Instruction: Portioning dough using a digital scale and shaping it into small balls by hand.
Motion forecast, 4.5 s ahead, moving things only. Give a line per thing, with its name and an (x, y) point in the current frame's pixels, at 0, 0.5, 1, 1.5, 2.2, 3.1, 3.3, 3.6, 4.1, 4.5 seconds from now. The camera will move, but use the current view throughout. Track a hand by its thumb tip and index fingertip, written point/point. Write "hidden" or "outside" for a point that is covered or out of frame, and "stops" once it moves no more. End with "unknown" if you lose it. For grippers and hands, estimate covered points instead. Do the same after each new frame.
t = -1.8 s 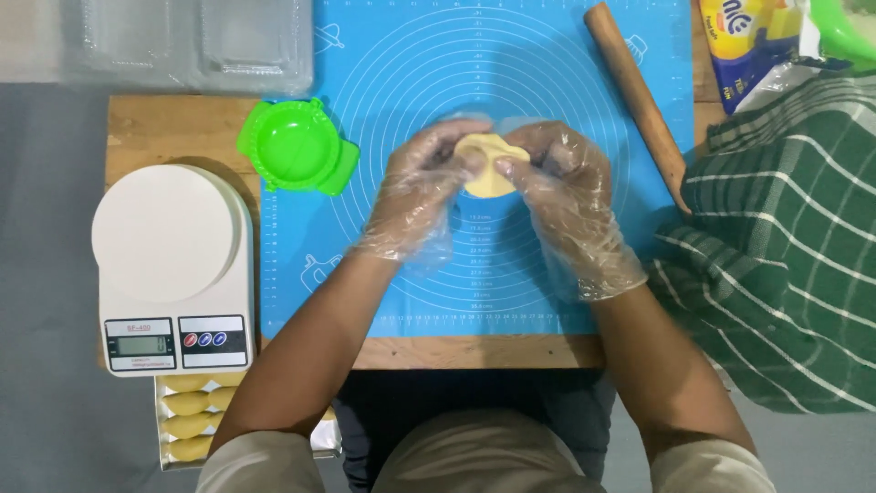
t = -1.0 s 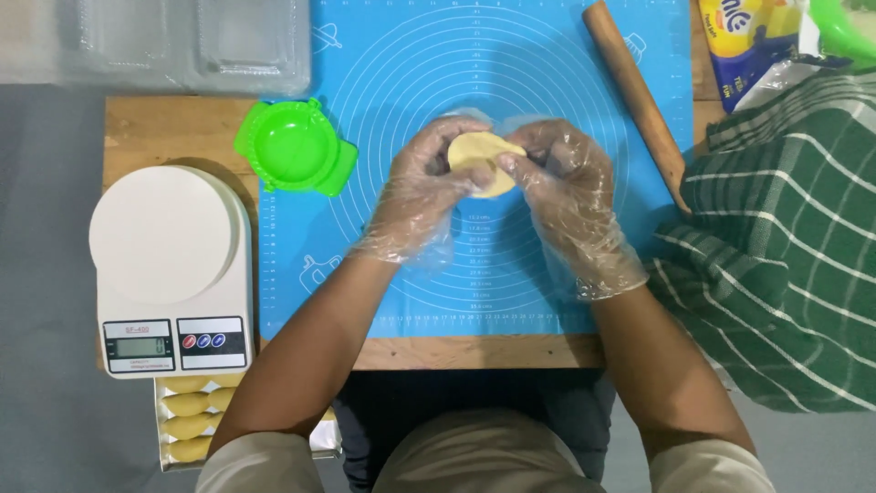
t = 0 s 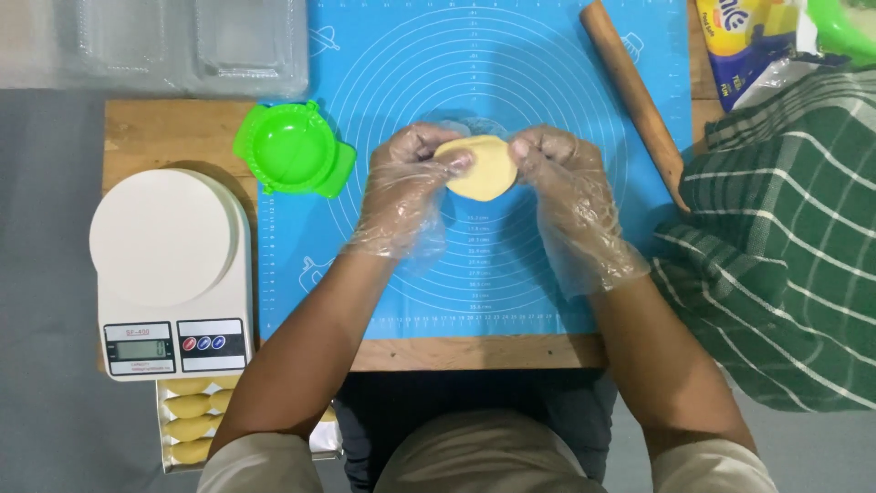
left hand: (479, 160)/(465, 126) (484, 152)/(475, 119) (471, 148)/(467, 128) (487, 162)/(475, 127) (489, 169)/(478, 142) (470, 141)/(465, 125) (490, 157)/(478, 127) (472, 144)/(467, 126) (487, 158)/(474, 125) (488, 158)/(476, 124)
right hand: (509, 145)/(505, 149) (507, 139)/(501, 145) (480, 158)/(490, 147) (488, 154)/(498, 146) (504, 146)/(507, 158) (496, 150)/(492, 145) (498, 152)/(502, 149) (476, 159)/(488, 146) (498, 152)/(505, 143) (496, 155)/(501, 144)

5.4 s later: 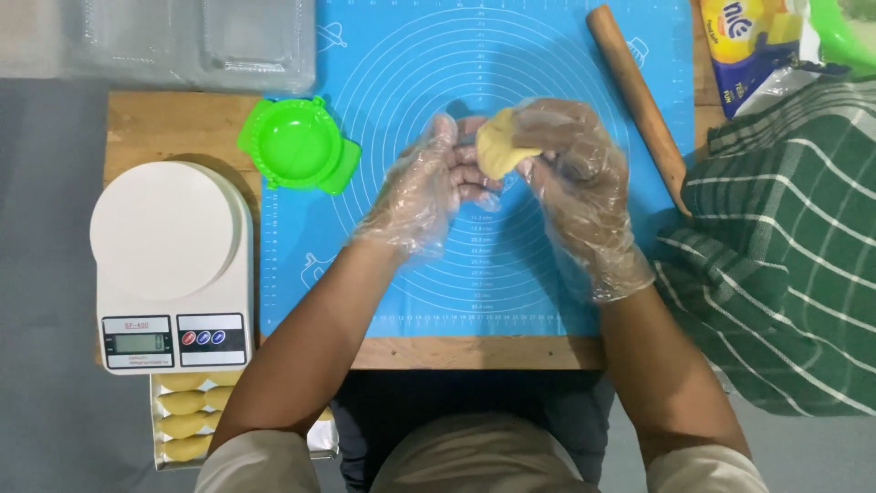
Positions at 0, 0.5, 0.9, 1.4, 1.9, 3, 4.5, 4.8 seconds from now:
flattened yellow dough piece: (501, 144) (491, 157) (483, 165) (486, 151) (486, 148) (480, 154) (489, 170) (484, 156)
left hand: (457, 128)/(483, 120) (492, 152)/(483, 126) (483, 153)/(475, 138) (483, 151)/(473, 128) (491, 148)/(483, 132) (479, 149)/(468, 126) (490, 167)/(486, 144) (485, 161)/(481, 136)
right hand: (515, 145)/(517, 137) (504, 150)/(509, 145) (494, 161)/(507, 129) (489, 155)/(508, 123) (490, 163)/(505, 129) (495, 159)/(497, 143) (491, 161)/(498, 155) (485, 162)/(488, 146)

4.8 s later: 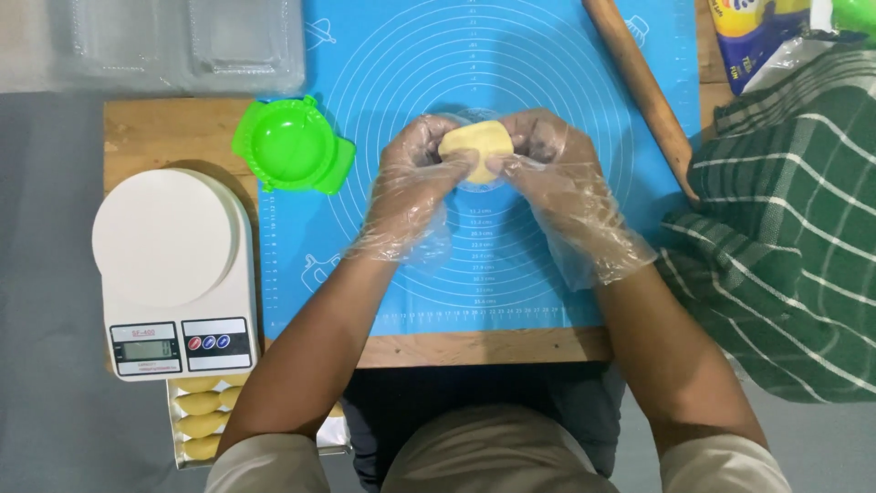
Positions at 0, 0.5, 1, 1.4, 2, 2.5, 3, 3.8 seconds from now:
flattened yellow dough piece: (478, 149) (481, 172) (477, 161) (483, 158) (482, 166) (481, 160) (481, 170) (481, 162)

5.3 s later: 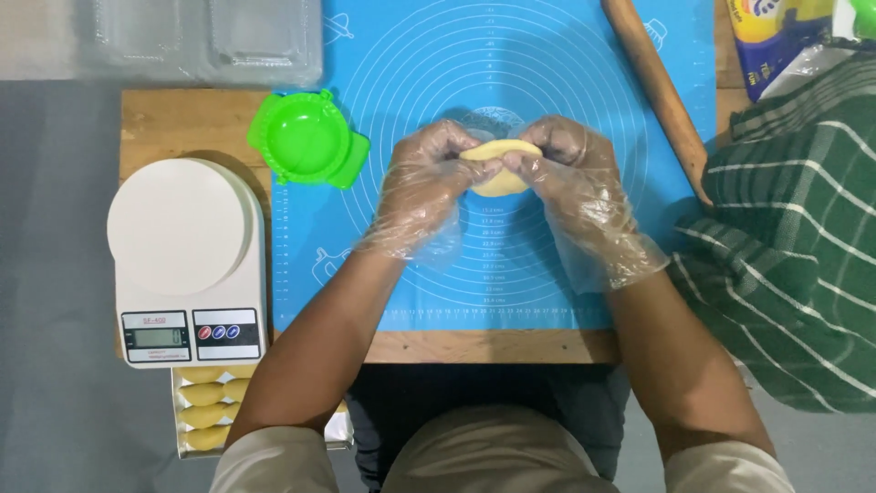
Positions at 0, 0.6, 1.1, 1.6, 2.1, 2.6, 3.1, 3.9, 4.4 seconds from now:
flattened yellow dough piece: (500, 166) (488, 152) (488, 146) (496, 155) (503, 164) (499, 172) (491, 159) (492, 149) (498, 157)
left hand: (497, 162)/(488, 146) (499, 148)/(483, 128) (492, 142)/(480, 127) (496, 149)/(486, 117) (499, 155)/(496, 137) (494, 148)/(494, 137) (494, 154)/(488, 130) (496, 147)/(479, 127) (480, 142)/(470, 133)
right hand: (499, 155)/(507, 149) (497, 159)/(510, 140) (499, 158)/(510, 146) (508, 149)/(514, 144) (507, 148)/(510, 152) (513, 150)/(508, 144) (507, 153)/(506, 146) (502, 161)/(510, 136) (524, 147)/(523, 128)

